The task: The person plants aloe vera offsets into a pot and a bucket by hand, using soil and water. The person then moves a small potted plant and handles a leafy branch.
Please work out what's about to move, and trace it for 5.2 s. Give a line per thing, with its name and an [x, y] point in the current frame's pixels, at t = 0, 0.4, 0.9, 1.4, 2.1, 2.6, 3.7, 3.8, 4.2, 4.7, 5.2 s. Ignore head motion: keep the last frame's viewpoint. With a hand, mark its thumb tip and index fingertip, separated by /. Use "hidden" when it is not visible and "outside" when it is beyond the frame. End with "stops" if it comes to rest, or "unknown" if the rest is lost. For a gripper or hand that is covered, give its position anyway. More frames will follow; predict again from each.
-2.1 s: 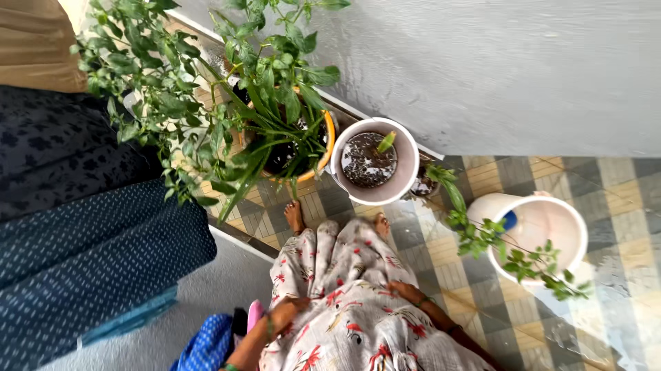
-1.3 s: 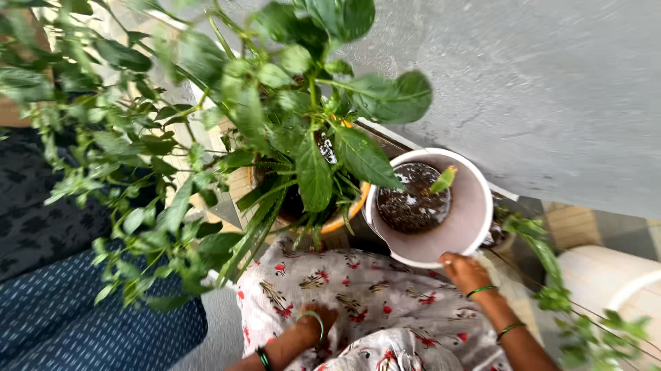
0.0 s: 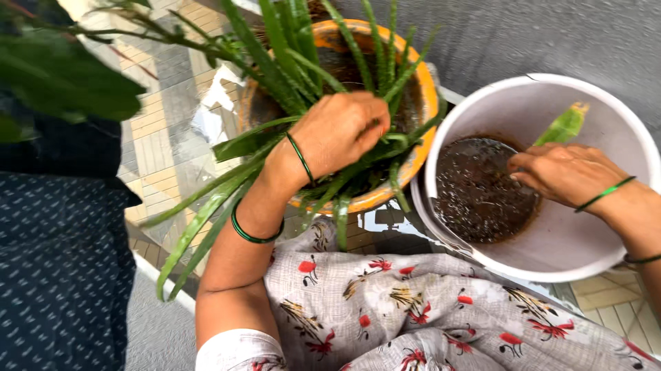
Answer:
left hand: [380, 130]/[375, 128] [347, 173]/[355, 159] [404, 68]/[411, 47] [363, 139]/[360, 144] [356, 141]/[359, 132] [318, 133]/[320, 127] [347, 142]/[350, 139] [345, 143]/[349, 140] stops
right hand: [517, 179]/[517, 169] [543, 152]/[551, 145] [547, 132]/[547, 124] [557, 84]/[560, 78] [372, 96]/[366, 90] [368, 110]/[362, 102] [380, 103]/[377, 103] [378, 105]/[378, 107] [379, 105]/[381, 106] [415, 78]/[416, 70] [554, 26]/[562, 23]

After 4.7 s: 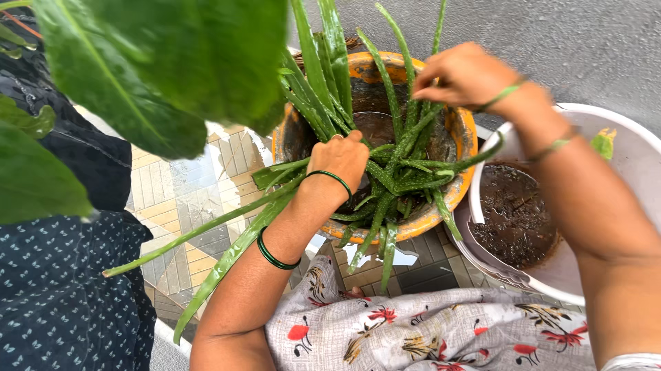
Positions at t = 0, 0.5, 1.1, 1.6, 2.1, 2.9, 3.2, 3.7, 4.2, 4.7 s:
left hand: [346, 166]/[351, 161] [343, 169]/[348, 162] [341, 165]/[345, 162] [341, 169]/[351, 150] [357, 125]/[372, 110] [409, 127]/[421, 100] [412, 163]/[420, 131] [402, 211]/[403, 199] [304, 177]/[298, 161] [327, 151]/[318, 125]
right hand: [419, 99]/[419, 91] [562, 45]/[569, 42] [547, 57]/[559, 46] [540, 100]/[551, 97] [528, 127]/[537, 116] [315, 257]/[293, 249] [324, 232]/[305, 221] [335, 122]/[328, 98] [353, 116]/[357, 91] [352, 125]/[357, 95]

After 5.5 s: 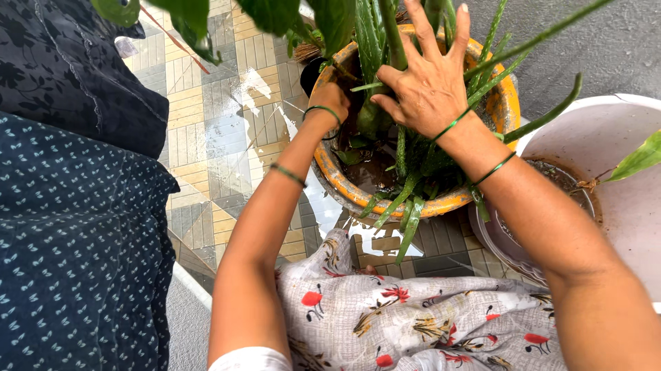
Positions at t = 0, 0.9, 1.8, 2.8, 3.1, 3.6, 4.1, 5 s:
small yellow and white scrap: hidden hidden hidden [338, 124] [356, 148] [519, 163] [580, 128] [588, 109]
left hand: [344, 103]/[344, 103] [352, 114]/[347, 107] [351, 133]/[347, 127] [334, 114]/[328, 103] [348, 139]/[344, 134] [504, 156]/[490, 144] [557, 118]/[556, 109] [550, 125]/[570, 91]
right hand: [383, 104]/[394, 88] [379, 103]/[390, 83] [370, 113]/[381, 97] [381, 109]/[392, 87] [376, 120]/[386, 92] [363, 119]/[361, 66] [352, 224]/[324, 199] [612, 121]/[621, 114]

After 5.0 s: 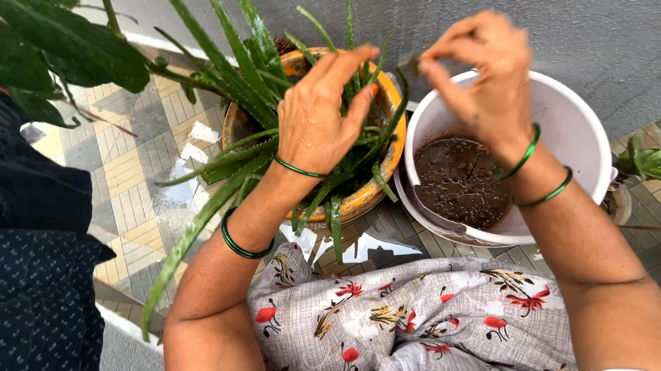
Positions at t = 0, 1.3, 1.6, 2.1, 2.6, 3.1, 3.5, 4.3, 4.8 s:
left hand: [370, 86]/[371, 56] [379, 136]/[381, 121] [400, 148]/[402, 136] [406, 163]/[409, 150] [398, 172]/[406, 160] [388, 185]/[400, 173] [390, 181]/[395, 175] stops

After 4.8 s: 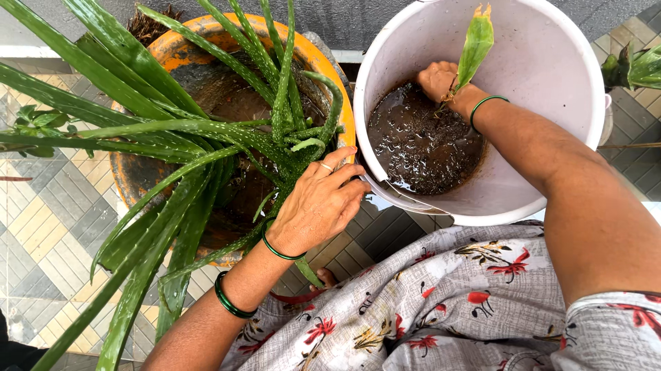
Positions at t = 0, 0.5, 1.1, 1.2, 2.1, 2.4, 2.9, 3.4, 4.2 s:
right hand: [431, 86]/[429, 83] [431, 95]/[430, 97] [433, 86]/[430, 83] [432, 86]/[427, 83] [429, 86]/[432, 81] [429, 84]/[429, 81] [428, 97]/[427, 88] [426, 83]/[425, 79] [414, 83]/[415, 81]

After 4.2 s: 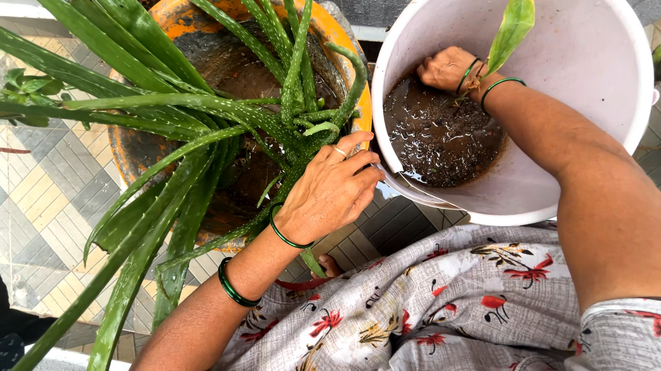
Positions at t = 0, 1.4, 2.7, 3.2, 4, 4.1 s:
right hand: [431, 70]/[432, 68] [438, 65]/[433, 59] [452, 68]/[456, 66] [442, 64]/[434, 61] [422, 84]/[419, 81] [422, 87]/[413, 85]

